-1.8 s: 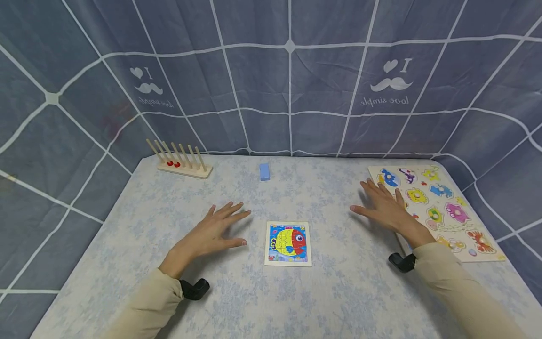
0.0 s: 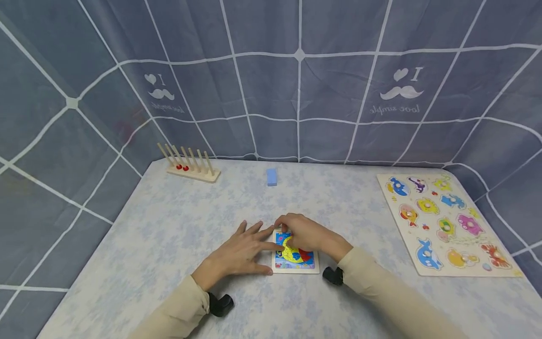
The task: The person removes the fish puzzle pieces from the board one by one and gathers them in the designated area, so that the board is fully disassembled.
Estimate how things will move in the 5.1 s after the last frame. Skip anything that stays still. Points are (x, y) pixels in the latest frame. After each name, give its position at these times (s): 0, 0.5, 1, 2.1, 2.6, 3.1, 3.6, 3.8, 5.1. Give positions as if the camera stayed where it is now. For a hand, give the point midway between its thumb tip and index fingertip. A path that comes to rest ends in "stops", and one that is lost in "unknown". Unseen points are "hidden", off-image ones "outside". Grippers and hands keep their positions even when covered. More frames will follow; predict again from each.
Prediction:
blue corner puzzle piece: (282, 237) (282, 238) (282, 237) (282, 238) (282, 238) (284, 236) (284, 237) (283, 236) (317, 231)
right hand: (278, 236) (278, 237) (279, 235) (277, 237) (279, 236) (278, 236) (276, 239) (274, 238) (312, 229)

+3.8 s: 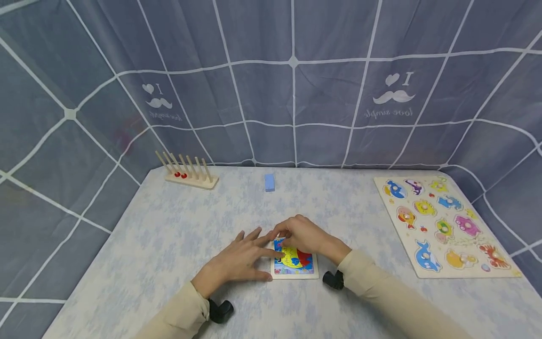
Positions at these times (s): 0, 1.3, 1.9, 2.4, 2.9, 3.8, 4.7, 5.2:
blue corner puzzle piece: (281, 241) (315, 236) (329, 239) stops
right hand: (273, 243) (310, 234) (324, 237) (325, 237) (325, 237) (311, 231) (287, 245) (287, 245)

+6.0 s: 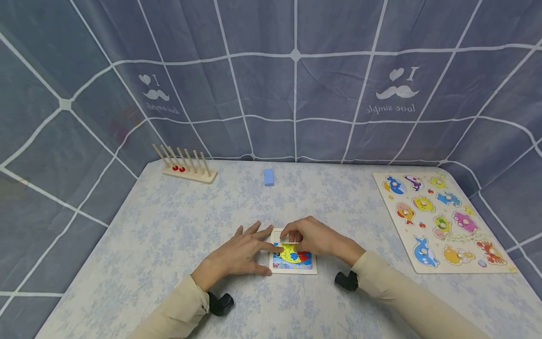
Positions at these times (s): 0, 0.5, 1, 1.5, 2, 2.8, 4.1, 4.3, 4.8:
blue, yellow and red edge puzzle piece: (290, 242) (288, 237) (306, 234) (341, 235) (346, 235) (343, 235) (350, 236) stops
right hand: (284, 244) (284, 235) (303, 230) (336, 231) (340, 233) (342, 233) (301, 231) stops

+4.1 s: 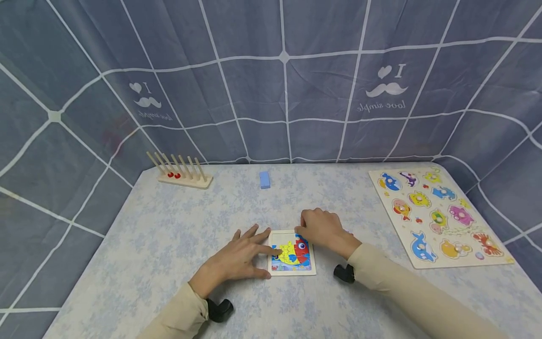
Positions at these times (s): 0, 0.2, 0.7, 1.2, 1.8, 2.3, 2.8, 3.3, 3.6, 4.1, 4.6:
fish-eye corner puzzle piece: (302, 241) (303, 242) (302, 243) (303, 244) (303, 241) (304, 241) (303, 243) (303, 242) (301, 240) (303, 238) (345, 230)
right hand: (298, 232) (297, 233) (297, 234) (297, 234) (300, 230) (299, 233) (293, 238) (299, 241) (296, 240) (299, 234) (340, 226)

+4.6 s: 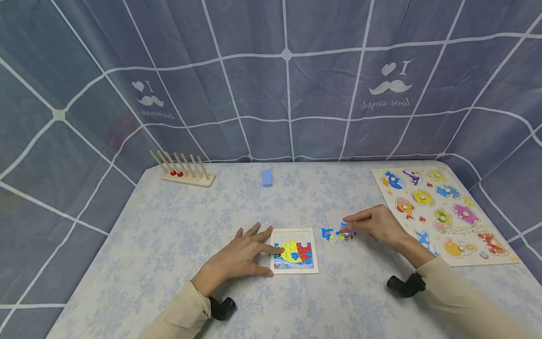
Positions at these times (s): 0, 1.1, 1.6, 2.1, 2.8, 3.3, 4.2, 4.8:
fish-eye corner puzzle piece: (347, 229) (363, 234) stops
right hand: (342, 224) (359, 232) (360, 228) (334, 227) (282, 248) (281, 250) (282, 250) (281, 261)

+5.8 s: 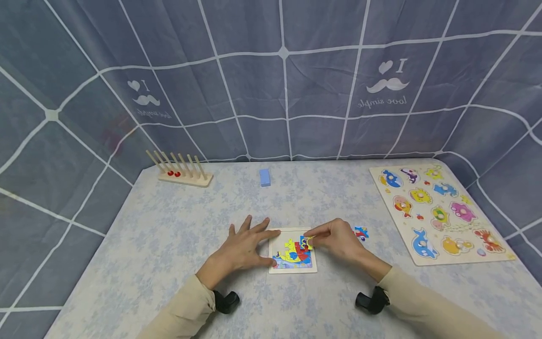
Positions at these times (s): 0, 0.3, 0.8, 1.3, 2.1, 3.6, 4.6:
fish-tail edge puzzle piece: (307, 243) (326, 248) (327, 249) (327, 249) hidden hidden hidden
right hand: (305, 241) (324, 247) (327, 246) (326, 247) (295, 244) (291, 247) (290, 240)

